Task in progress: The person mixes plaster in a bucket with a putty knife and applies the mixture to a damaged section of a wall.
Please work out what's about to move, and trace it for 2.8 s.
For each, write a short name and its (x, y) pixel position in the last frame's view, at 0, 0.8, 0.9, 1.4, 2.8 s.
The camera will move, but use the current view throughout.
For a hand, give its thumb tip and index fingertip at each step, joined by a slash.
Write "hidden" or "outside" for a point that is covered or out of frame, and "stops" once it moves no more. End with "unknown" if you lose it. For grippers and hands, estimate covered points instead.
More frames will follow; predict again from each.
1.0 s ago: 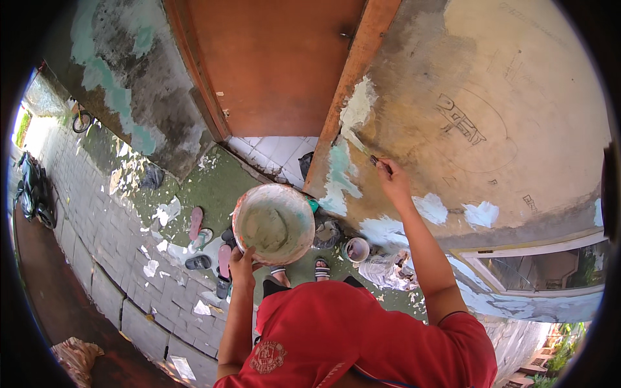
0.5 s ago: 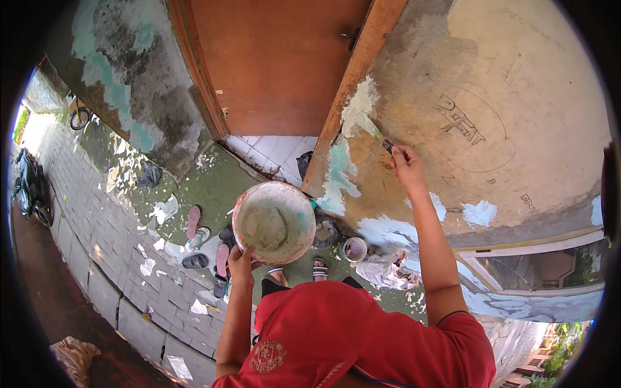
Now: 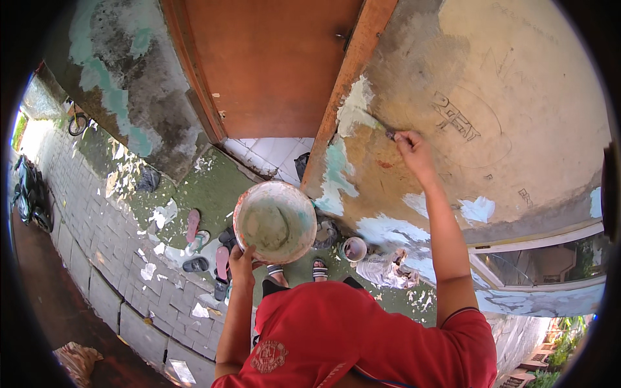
white and orange plaster bucket: (275, 223) (296, 216) (294, 218) (292, 219) (317, 258)
dark-handled putty knife: (382, 127) (308, 223) (306, 225) (320, 224) (335, 263)
left hand: (253, 246)/(253, 244) (269, 242)/(267, 238) (269, 242)/(268, 239) (266, 241)/(265, 234) (303, 269)/(301, 268)
right hand: (397, 138)/(396, 139) (317, 223)/(317, 221) (315, 224)/(316, 226) (338, 217)/(340, 216) (360, 246)/(359, 244)

